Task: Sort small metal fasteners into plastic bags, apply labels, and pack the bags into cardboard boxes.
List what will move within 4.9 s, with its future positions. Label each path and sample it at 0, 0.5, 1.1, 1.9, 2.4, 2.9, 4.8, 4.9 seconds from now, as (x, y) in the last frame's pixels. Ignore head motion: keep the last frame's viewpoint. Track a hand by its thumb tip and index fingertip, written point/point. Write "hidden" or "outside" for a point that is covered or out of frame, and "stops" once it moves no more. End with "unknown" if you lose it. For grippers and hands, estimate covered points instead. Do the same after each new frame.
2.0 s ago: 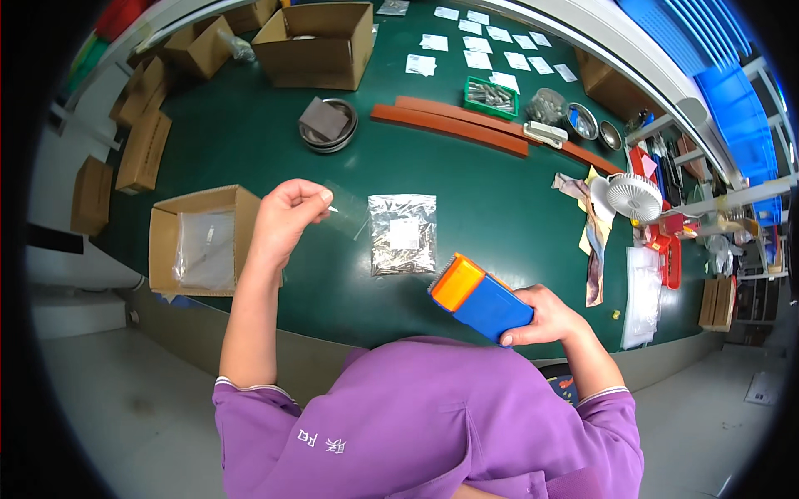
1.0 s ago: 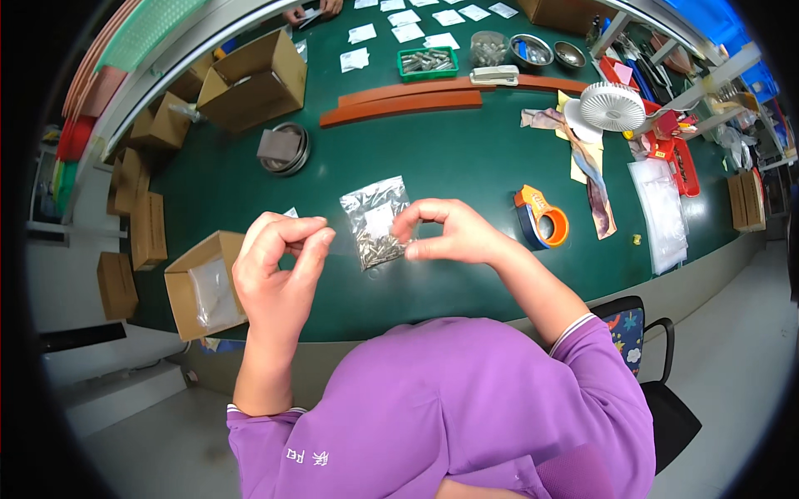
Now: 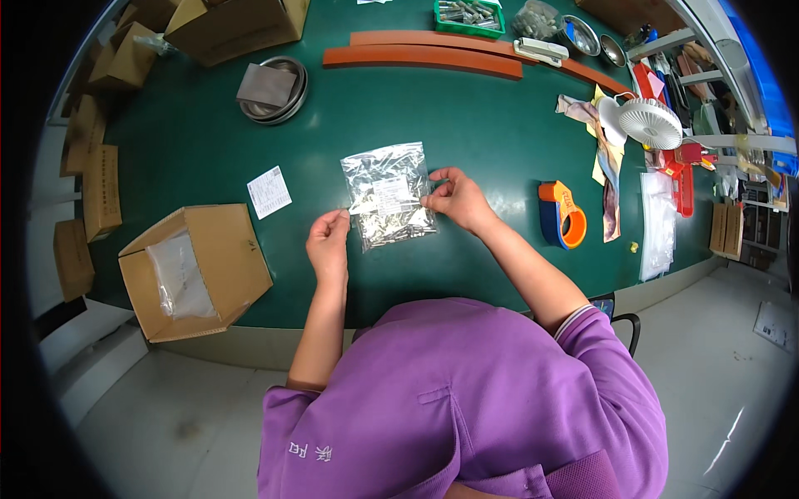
left hand: (343, 212)/(342, 213) (349, 213)/(349, 213) (353, 214)/(351, 214) (355, 214)/(348, 215) (356, 216)/(348, 213) (341, 222)/(316, 216) (385, 263)/(368, 238) (387, 263)/(368, 239)
right hand: (422, 202)/(434, 181) (424, 199)/(434, 178) (422, 200)/(434, 178) (421, 226)/(422, 192) (416, 233)/(426, 187) (395, 248)/(372, 214) (382, 205)/(389, 201) (380, 206)/(386, 202)

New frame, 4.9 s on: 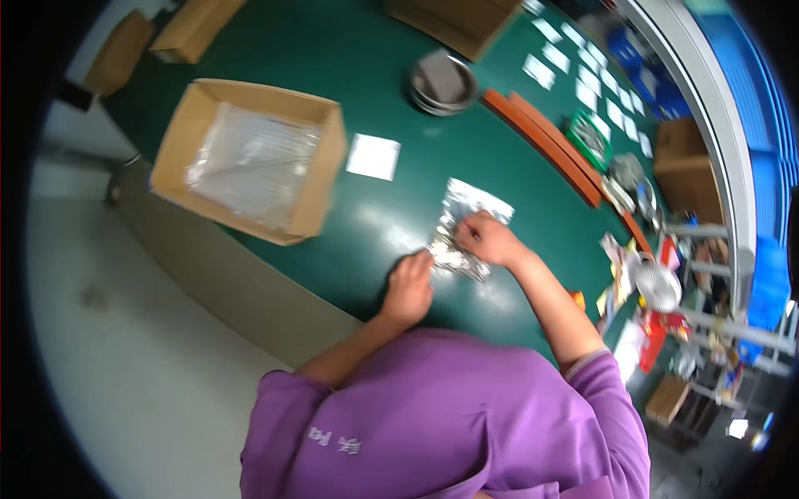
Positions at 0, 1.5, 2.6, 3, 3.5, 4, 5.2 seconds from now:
left hand: (429, 282)/(429, 253) (439, 246)/(434, 249) (447, 239)/(436, 243) (441, 234)/(433, 238) (460, 201)/(450, 186) (475, 227)/(473, 192) (484, 255)/(484, 218)
right hand: (465, 235)/(468, 236) (452, 236)/(445, 232) (456, 211)/(447, 205) (456, 185)/(448, 174) (488, 211)/(489, 205) (479, 210)/(480, 184) (654, 116)/(650, 130)

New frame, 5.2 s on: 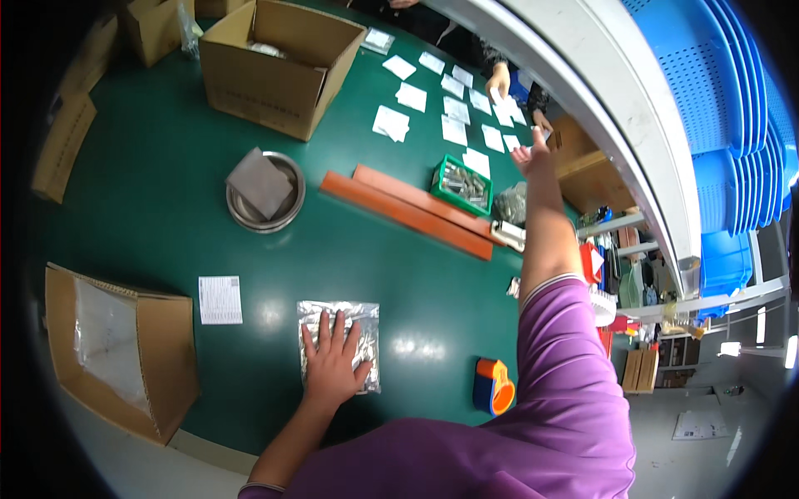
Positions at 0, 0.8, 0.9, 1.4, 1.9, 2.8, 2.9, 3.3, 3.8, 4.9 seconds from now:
orange and blue tape dispenser: (493, 387) (493, 387) (493, 387) (493, 387) (493, 387) (477, 411) (478, 420) (457, 419) (489, 404) hidden
labeled zip bag of metal fasteners: (340, 347) (361, 357) (372, 357) stops
strip of clear tape: hidden hidden hidden hidden hidden hidden hidden hidden (357, 360) (185, 482)
bunch of white paper slips: (506, 109) (405, 198) (309, 308) (230, 406) (222, 400) (229, 402) stops
left hand: (370, 364)/(356, 326) (389, 372)/(380, 336) (400, 373)/(389, 337) (307, 406)/(290, 379) (282, 404)/(265, 377) (399, 378)/(396, 355) (422, 372)/(425, 364) (433, 397)/(435, 397) (330, 344)/(328, 341) unknown
right hand: (536, 126)/(535, 141) (410, 205)/(400, 188) (325, 302)/(306, 269) (224, 368)/(204, 329) (359, 294)/(367, 258) (475, 439)/(496, 423) (477, 451)/(500, 429) (472, 453)/(469, 419) (511, 439)/(509, 413) (458, 87)/(456, 103)

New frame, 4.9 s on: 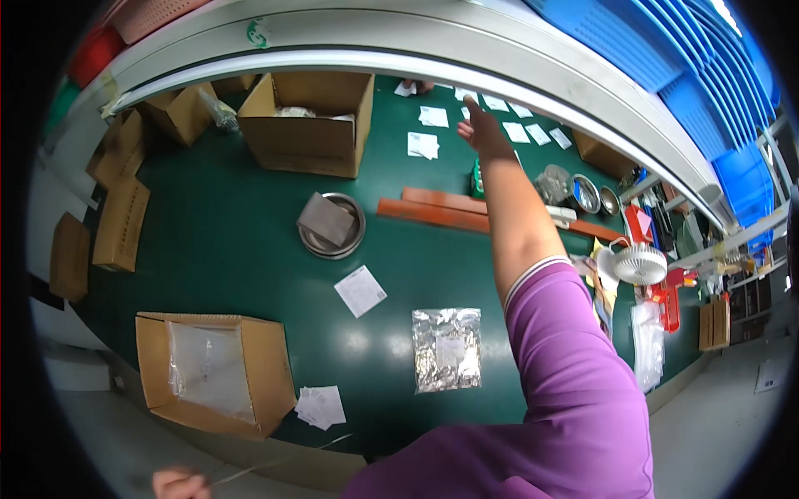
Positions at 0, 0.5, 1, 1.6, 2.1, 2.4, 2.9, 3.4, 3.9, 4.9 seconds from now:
strip of clear tape: (280, 460) hidden hidden hidden (75, 324) (65, 316) (49, 300) hidden hidden (437, 411)
white paper slip: hidden hidden (444, 122) (94, 201) (108, 136) (119, 129) (139, 156) hidden hidden hidden
right hand: (468, 98)/(473, 112) (460, 103)/(459, 110) (443, 128)/(445, 127) (95, 211)/(104, 187) (107, 144)/(114, 133) (121, 128)/(126, 118) (142, 147)/(146, 141) unknown

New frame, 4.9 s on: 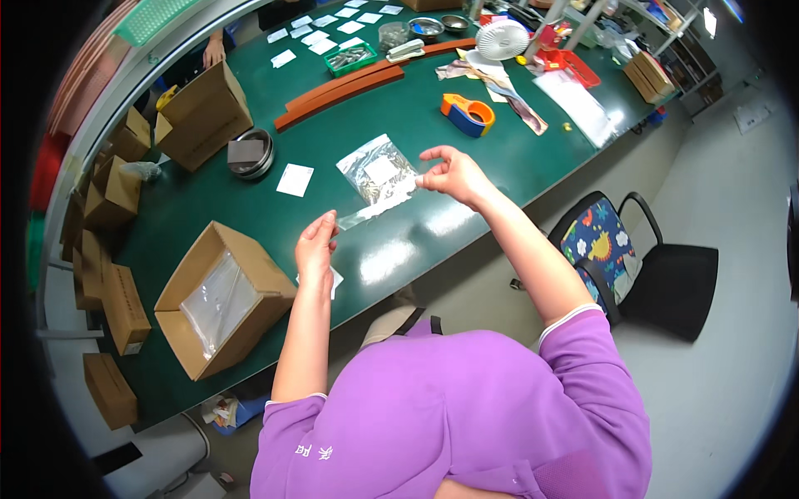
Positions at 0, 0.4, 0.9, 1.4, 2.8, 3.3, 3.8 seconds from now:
strip of clear tape: (375, 207) (376, 175) (371, 182) (372, 182) hidden hidden hidden
left hand: (333, 214)/(334, 213) (347, 193)/(342, 193) (344, 199)/(339, 201) (347, 197)/(337, 199) (376, 146)/(372, 148) (383, 153)/(377, 146) (380, 155)/(378, 148)
right hand: (419, 182)/(424, 158) (403, 158)/(410, 132) (397, 164)/(403, 143) (398, 164)/(405, 138) (396, 164)/(399, 154) (392, 152)/(392, 147) (392, 158)/(393, 154)

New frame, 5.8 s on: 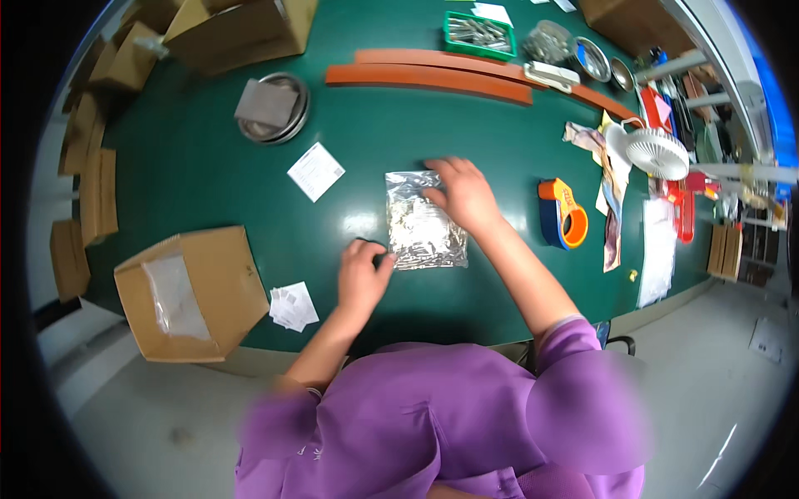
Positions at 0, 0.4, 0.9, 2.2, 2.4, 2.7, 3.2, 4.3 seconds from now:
labeled zip bag of metal fasteners: (424, 221) (429, 223) (430, 220) (435, 219) (435, 219) (437, 220) (435, 219) (400, 173)
left hand: (381, 248)/(372, 245) (394, 228)/(381, 220) (396, 216)/(373, 210) (400, 213)/(391, 208) (400, 214)/(391, 208) (400, 214)/(393, 210) (399, 209)/(395, 207) (360, 202)/(336, 193)
right hand: (436, 198)/(441, 177) (398, 188)/(397, 178) (399, 182)/(401, 176) (407, 188)/(398, 191) (406, 189)/(398, 187) (406, 189)/(401, 184) (403, 202)/(402, 197) (409, 135)/(407, 120)

